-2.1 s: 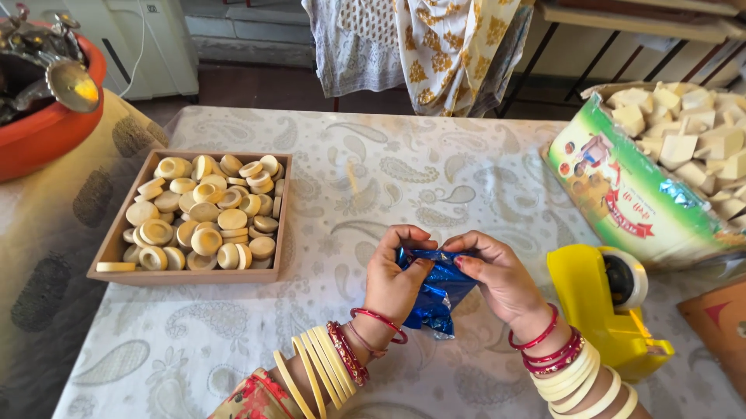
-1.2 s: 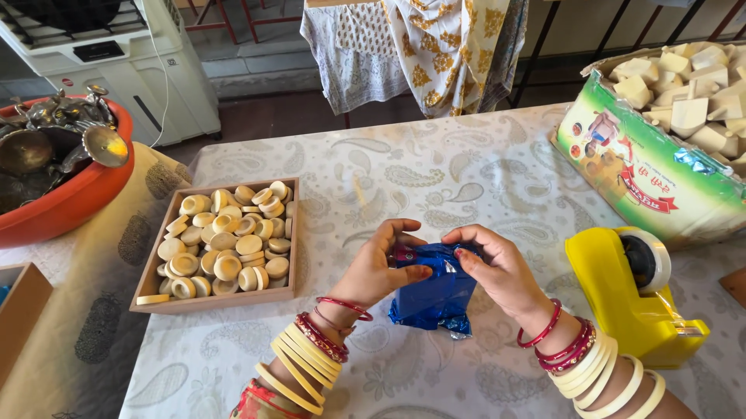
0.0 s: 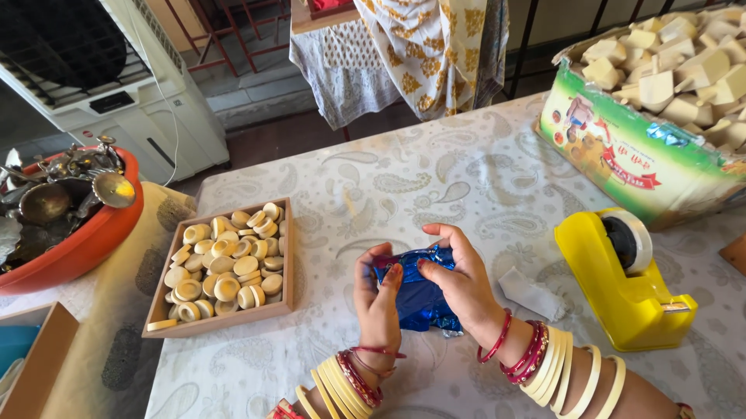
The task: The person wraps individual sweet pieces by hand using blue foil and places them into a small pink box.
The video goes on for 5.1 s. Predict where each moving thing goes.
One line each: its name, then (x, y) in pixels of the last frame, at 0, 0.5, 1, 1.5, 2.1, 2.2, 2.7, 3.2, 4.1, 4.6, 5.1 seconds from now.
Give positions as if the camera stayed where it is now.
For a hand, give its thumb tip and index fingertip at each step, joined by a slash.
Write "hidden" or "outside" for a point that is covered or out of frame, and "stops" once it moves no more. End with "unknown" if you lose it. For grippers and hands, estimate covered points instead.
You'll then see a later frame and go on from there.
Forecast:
small box wrapped in blue foil: (420, 290) (427, 286) (422, 286) (419, 283) (412, 279) (410, 279) (411, 271) (416, 274) stops
left hand: (400, 271)/(391, 251) (386, 274)/(388, 264) (399, 261)/(407, 245) (397, 262)/(405, 245) (400, 257)/(402, 244) (402, 257)/(401, 243) (398, 259)/(385, 233) (402, 270)/(415, 257) (399, 277)/(415, 261) (397, 269)/(398, 234) (398, 258)/(396, 239)
right hand: (423, 265)/(423, 232) (430, 262)/(431, 232) (427, 262)/(426, 236) (460, 237)/(444, 224) (441, 253)/(445, 246) (440, 247)/(445, 242) (450, 231)/(445, 219) (436, 250)/(424, 235) (446, 251)/(452, 237) (433, 252)/(446, 227) (434, 254)/(433, 246)

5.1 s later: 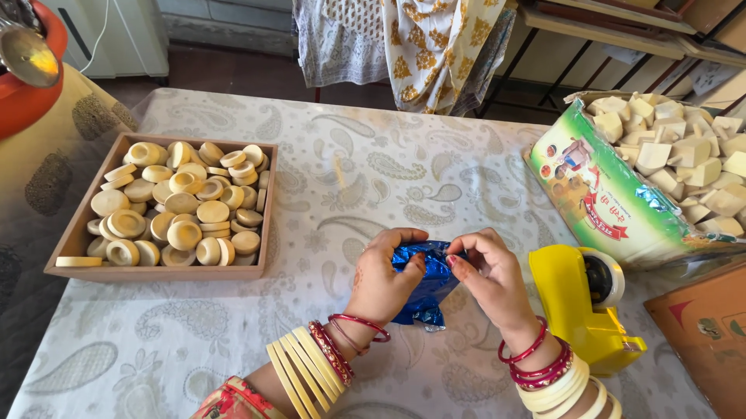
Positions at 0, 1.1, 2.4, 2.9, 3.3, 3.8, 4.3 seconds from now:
left hand: (419, 256)/(418, 235) (416, 238)/(416, 239) (427, 235)/(427, 236) (452, 247)/(442, 238) (444, 262)/(443, 239) (447, 264)/(443, 240) (445, 263)/(441, 245)
right hand: (451, 260)/(453, 252) (437, 274)/(452, 227) (445, 270)/(445, 235) (444, 271)/(446, 229) (449, 271)/(445, 227) (462, 247)/(465, 246) (463, 248)/(465, 230)

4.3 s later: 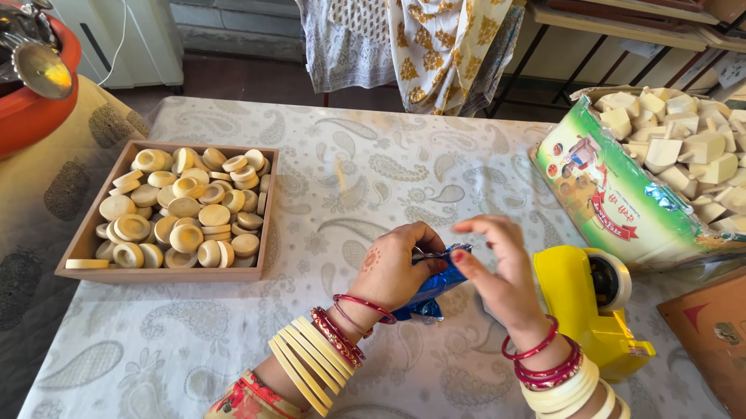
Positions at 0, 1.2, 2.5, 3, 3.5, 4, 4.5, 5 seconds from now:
left hand: (442, 267)/(438, 249) (429, 250)/(427, 237) (381, 267)/(399, 235) (405, 273)/(415, 236) (407, 249)/(414, 236) (404, 245)/(412, 239) (430, 254)/(422, 216) (436, 250)/(430, 229)
right hand: (459, 252)/(462, 234) (455, 259)/(462, 256) (447, 276)/(455, 254) (447, 265)/(454, 238) (445, 256)/(456, 227) (446, 253)/(457, 233) (462, 257)/(465, 230) (468, 253)/(471, 222)

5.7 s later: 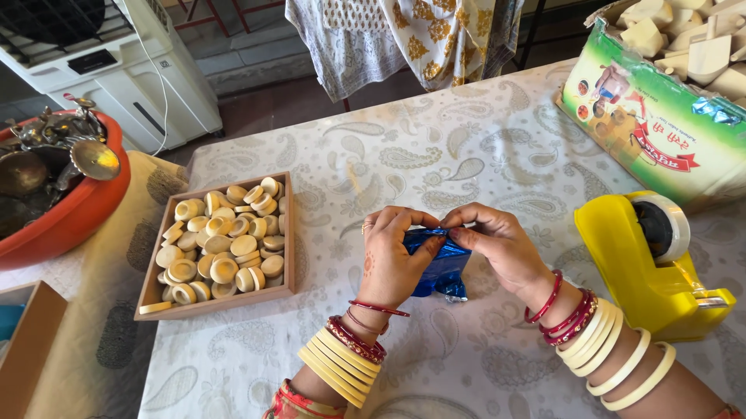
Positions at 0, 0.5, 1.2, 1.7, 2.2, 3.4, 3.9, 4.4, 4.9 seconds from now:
left hand: (436, 241)/(431, 223) (444, 252)/(435, 229) (428, 244)/(427, 222) (428, 243)/(438, 234) (423, 258)/(435, 249) (431, 241)/(432, 237) (431, 244)/(435, 238) (437, 270)/(440, 255) (428, 263)/(430, 259)
right hand: (458, 233)/(450, 226) (459, 265)/(451, 236) (449, 265)/(447, 242) (448, 250)/(452, 238) (450, 267)/(448, 247) (446, 271)/(446, 249) (461, 264)/(450, 252) (477, 261)/(461, 240) (461, 272)/(456, 252)

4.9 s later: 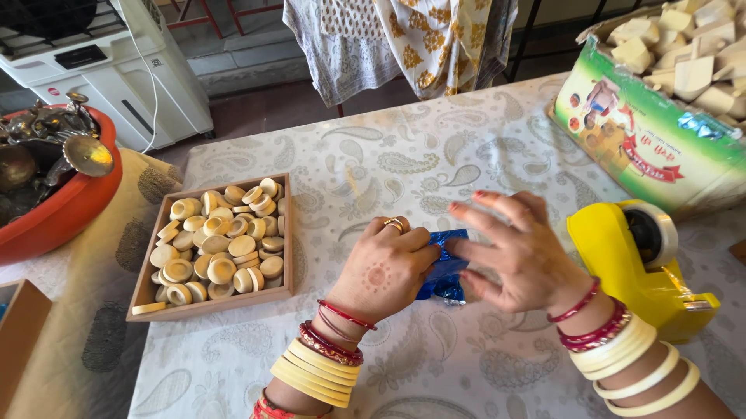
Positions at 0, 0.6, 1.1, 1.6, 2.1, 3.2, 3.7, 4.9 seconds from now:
small box wrapped in blue foil: (442, 265) (442, 260) (450, 260) (444, 258) (442, 263) (449, 241) (440, 242) (439, 249)
left hand: (429, 265)/(431, 261) (427, 262)/(424, 266) (433, 260)/(437, 254) (424, 253)/(441, 244) (420, 260)/(434, 254) (437, 270)/(437, 268) (434, 266)/(432, 260) (423, 253)/(431, 237)
right hand: (462, 274)/(457, 254) (726, 284)/(715, 277) (706, 283)/(696, 280) (717, 323)/(713, 330) (713, 337)/(708, 341) (472, 243)/(469, 231) (492, 246)/(500, 227) (454, 239)/(452, 232)

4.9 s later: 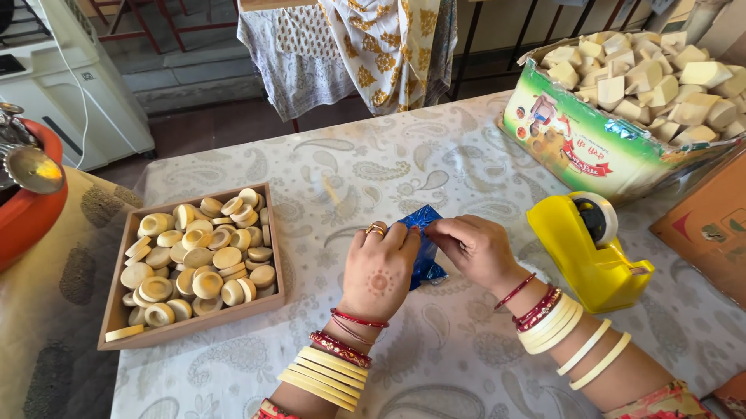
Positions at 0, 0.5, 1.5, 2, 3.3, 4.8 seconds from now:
small box wrapped in blue foil: (421, 244) (421, 247) (441, 284) (441, 279) (438, 268) (430, 275)
left hand: (407, 250)/(414, 234) (405, 255)/(416, 233) (429, 315)/(432, 279) (428, 321)/(424, 295) (439, 318)/(441, 298) (435, 325)/(432, 304)
right hand: (433, 234)/(432, 227) (433, 244)/(422, 211) (452, 276)/(418, 234) (454, 330)/(464, 305) (452, 321)/(456, 286) (489, 272)/(490, 257)

